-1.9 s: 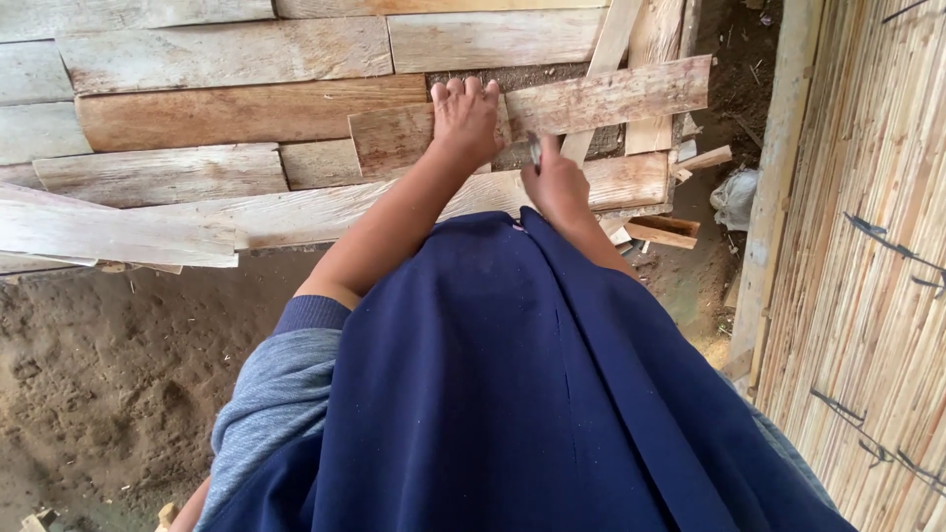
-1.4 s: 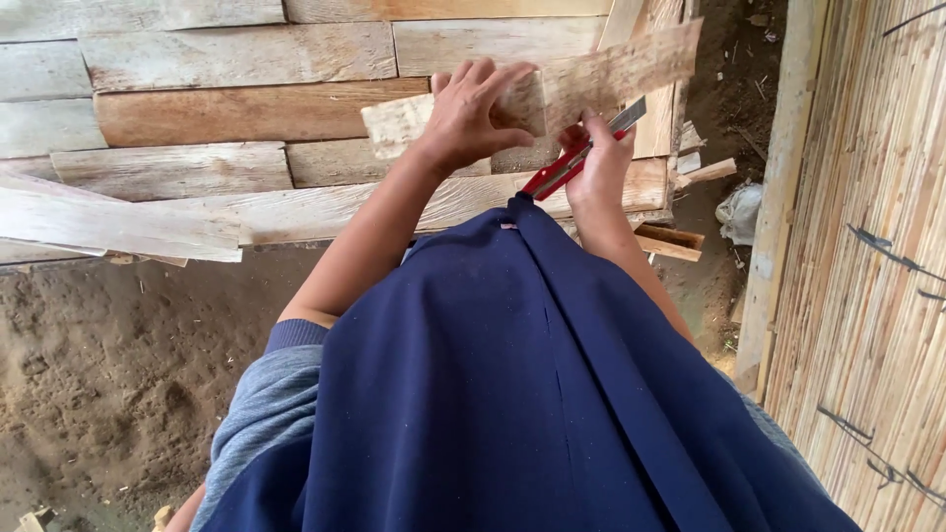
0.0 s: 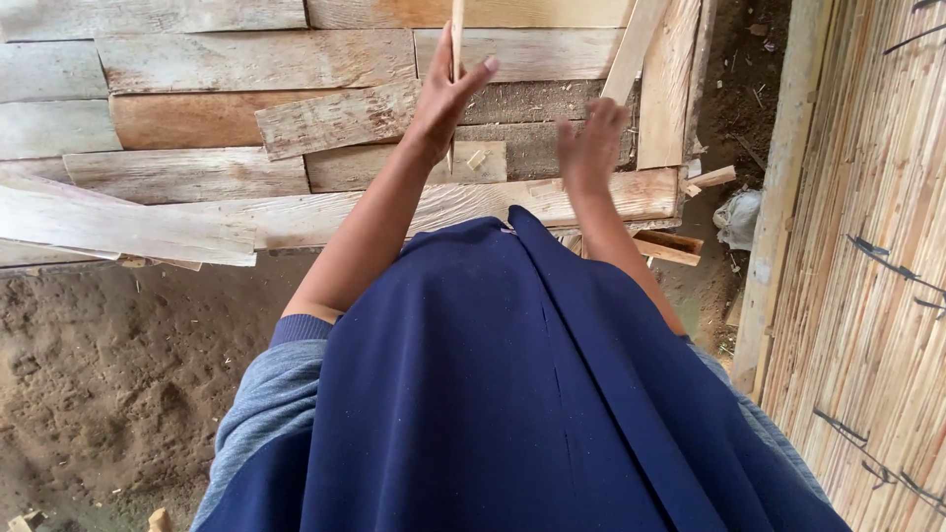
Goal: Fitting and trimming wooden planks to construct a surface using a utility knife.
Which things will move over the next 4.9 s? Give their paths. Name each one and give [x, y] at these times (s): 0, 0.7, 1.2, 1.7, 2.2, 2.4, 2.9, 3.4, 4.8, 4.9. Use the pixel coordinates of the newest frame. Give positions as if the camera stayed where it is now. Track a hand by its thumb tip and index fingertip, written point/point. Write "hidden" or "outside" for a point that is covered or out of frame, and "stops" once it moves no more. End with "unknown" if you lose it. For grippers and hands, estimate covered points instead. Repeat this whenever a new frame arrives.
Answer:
red utility knife: hidden [446, 165] [536, 143] [673, 116] [674, 65] [674, 58] [677, 34] outside outside outside
wide pale wooden plank: [455, 66] [356, 74] [400, 52] [540, 113] stops
long narrow wooden strip: [631, 59] [332, 132] [341, 148] stops
left hand: [497, 65]/[449, 19] [329, 51]/[369, 29] [437, 71]/[455, 88] [439, 83]/[438, 66] [421, 82]/[420, 58] [420, 88]/[422, 66] [422, 47]/[430, 19] outside outside outside
right hand: [560, 120]/[589, 108] [429, 189]/[440, 157] [509, 113]/[515, 96] [662, 105]/[647, 94] [652, 47]/[658, 28] [649, 45]/[657, 27] [675, 25]/outside outside outside outside

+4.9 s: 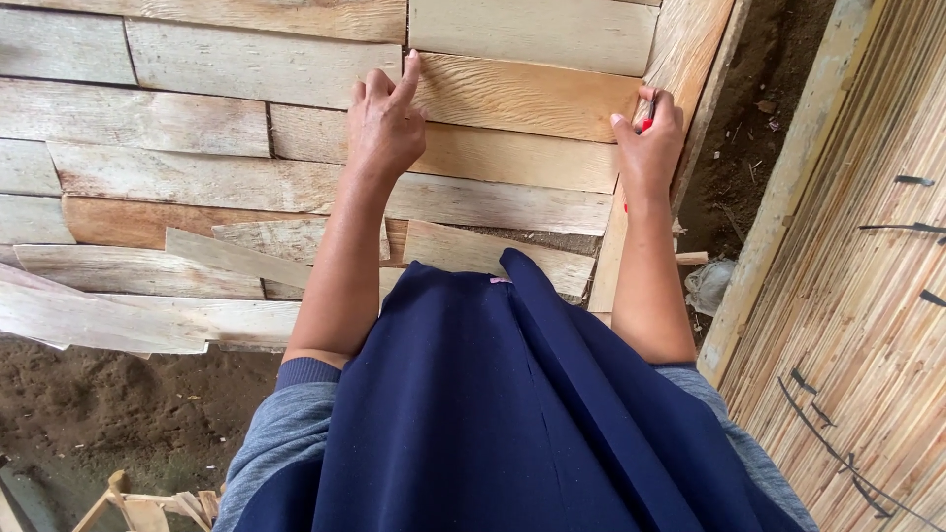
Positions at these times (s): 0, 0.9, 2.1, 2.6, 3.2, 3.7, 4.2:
red utility knife: [643, 139] [601, 210] [543, 270] [550, 268] [565, 281] [609, 280] [611, 283]
left hand: [409, 114]/[414, 56] [390, 153]/[402, 125] [386, 250]/[399, 229] [409, 255]/[403, 233] [424, 260]/[411, 228] stops
right hand: [616, 116]/[636, 94] [583, 212]/[589, 188] [540, 294]/[539, 259] [530, 288]/[534, 240] [541, 274]/[539, 242] [593, 267]/[606, 256] [591, 267]/[602, 257]

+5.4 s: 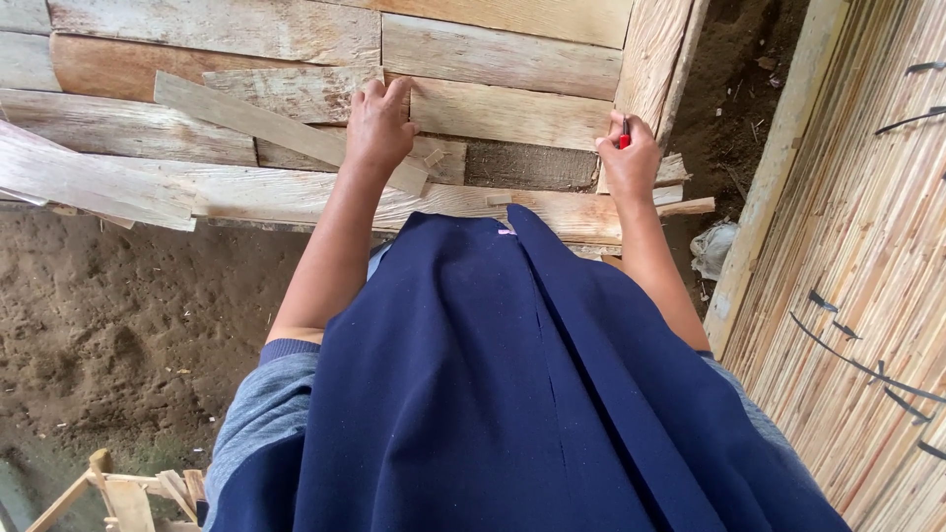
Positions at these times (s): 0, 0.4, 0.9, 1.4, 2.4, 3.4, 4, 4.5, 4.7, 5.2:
red utility knife: [624, 148] [612, 149] [617, 144] [615, 146] [397, 170] [426, 62] [326, 107] [387, 58] [416, 115] [459, 167]
short speckled wooden plank: [294, 93] [294, 93] [294, 93] [294, 93] [294, 93] [294, 93] [310, 86] outside [430, 29] [430, 29]
long narrow wooden strip: [290, 133] [290, 133] [290, 133] [290, 133] [260, 137] [308, 20] [368, 86] stops
left hand: [410, 128]/[409, 84] [406, 127]/[413, 92] [411, 127]/[410, 91] [414, 127]/[410, 92] [312, 169]/[310, 167] [252, 157]/[246, 128] [269, 157]/[192, 119] [304, 160]/[233, 109] [337, 169]/[279, 114] [344, 165]/[296, 126]
right hand: [600, 138]/[611, 113] [598, 139]/[603, 115] [591, 154]/[610, 110] [589, 150]/[606, 112] [354, 191]/[357, 154] [418, 69]/[415, 52] [289, 128]/[269, 74] [372, 70]/[380, 29] [398, 106]/[410, 101] [431, 162]/[427, 148]

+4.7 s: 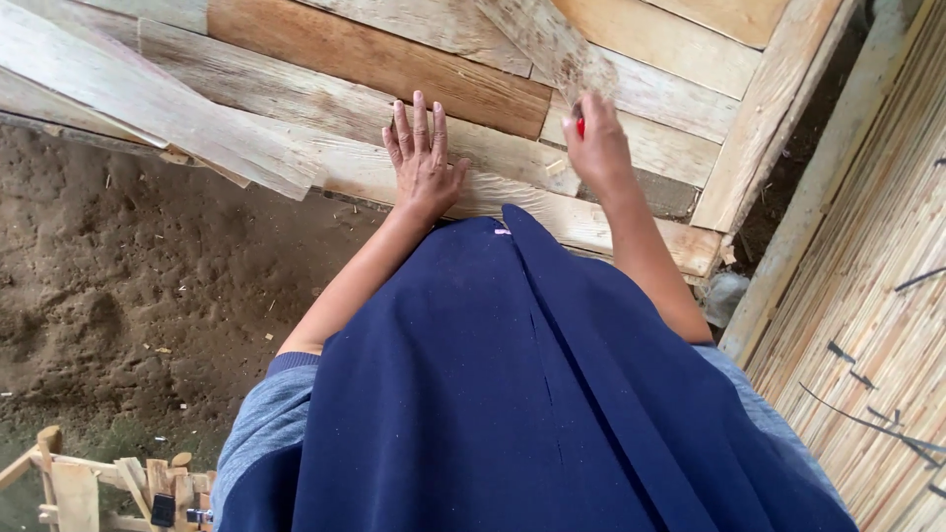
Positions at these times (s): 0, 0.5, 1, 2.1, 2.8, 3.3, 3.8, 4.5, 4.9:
red utility knife: [581, 129] [593, 183] [606, 200] [601, 201] [607, 198] [584, 79] [596, 73] [694, 217] [773, 196]
short speckled wooden plank: [550, 40] [550, 40] [550, 40] [550, 40] [550, 40] [521, 30] [531, 40] [607, 179] [621, 185]
left hand: [468, 165]/[437, 104] [479, 163]/[445, 118] [478, 161]/[431, 126] [482, 164]/[432, 128] [479, 165]/[430, 129] [521, 165]/[488, 115] [534, 173]/[502, 128] [567, 202]/[590, 161] [590, 211]/[604, 185]
right hand: [567, 118]/[576, 115] [564, 174]/[568, 161] [582, 187]/[596, 191] [577, 183]/[591, 183] [590, 182]/[599, 180] [558, 89]/[587, 53] [579, 87]/[596, 55] [671, 222]/[684, 203] [745, 198]/[764, 183]

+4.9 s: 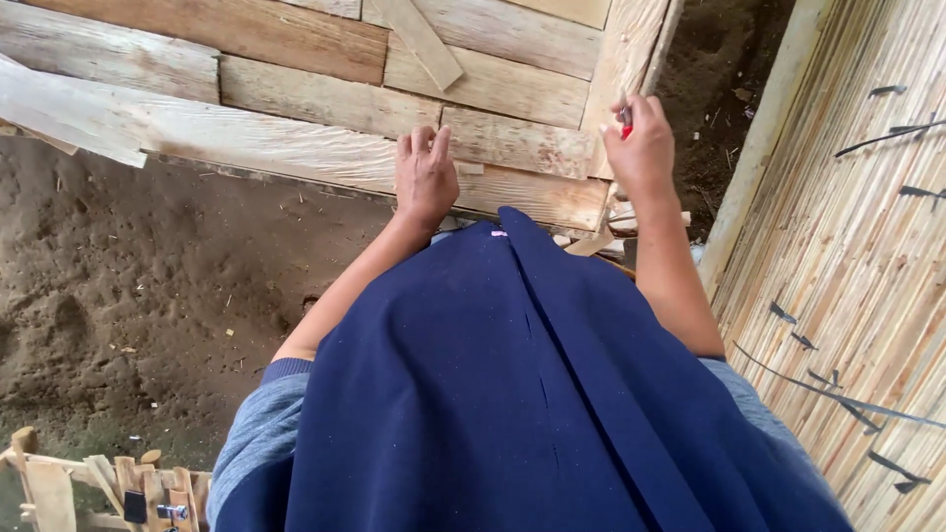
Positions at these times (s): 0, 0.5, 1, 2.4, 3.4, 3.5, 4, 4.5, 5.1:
red utility knife: [627, 129] [578, 159] [592, 173] [602, 160] [524, 96] [481, 78] [444, 49] [588, 137] [648, 159]
long narrow wooden strip: [408, 21] [408, 21] [408, 21] [408, 21] [408, 21] [408, 21] [415, 23] [465, 87] [503, 126]
left hand: [446, 163]/[449, 132] [459, 176]/[459, 168] [464, 192]/[469, 168] [467, 194]/[486, 152] [474, 193]/[487, 148] [478, 195]/[486, 150] [483, 174]/[497, 144] [484, 187]/[490, 148] [487, 186]/[492, 154]
right hand: [601, 135]/[614, 115] [558, 192]/[571, 134] [560, 184]/[572, 139] [582, 181]/[587, 134] [502, 107]/[513, 83] [460, 90]/[474, 70] [433, 78]/[444, 43] [577, 158]/[582, 125] [609, 175]/[618, 139]

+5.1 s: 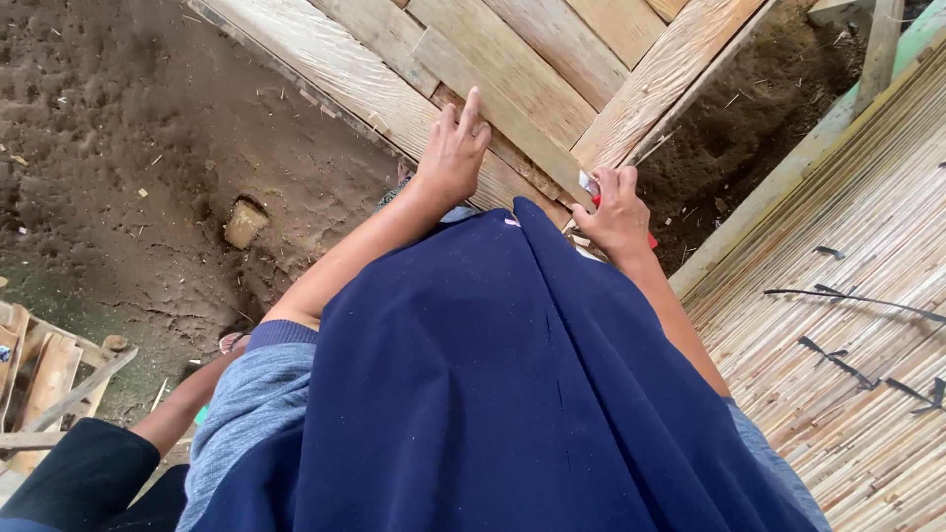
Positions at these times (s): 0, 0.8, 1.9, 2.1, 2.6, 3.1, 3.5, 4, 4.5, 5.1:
red utility knife: [613, 210] [581, 185] [595, 177] [597, 177] [582, 198] stops
long narrow wooden strip: [503, 115] [496, 115] [515, 98] [516, 90] [502, 124] stops
left hand: [461, 162]/[479, 135] [462, 162]/[480, 139] [461, 162]/[485, 124] [462, 162]/[482, 127] [458, 160]/[475, 135] [462, 162]/[479, 120] [459, 163]/[481, 117] [460, 163]/[486, 112] [465, 164]/[488, 113] [468, 166]/[503, 122]
right hand: [574, 207]/[596, 178] [547, 177]/[560, 152] [569, 168]/[572, 150] [572, 164]/[579, 144] [559, 188]/[559, 155] [554, 186]/[560, 151] [550, 187]/[561, 151] [556, 186]/[563, 153] stops

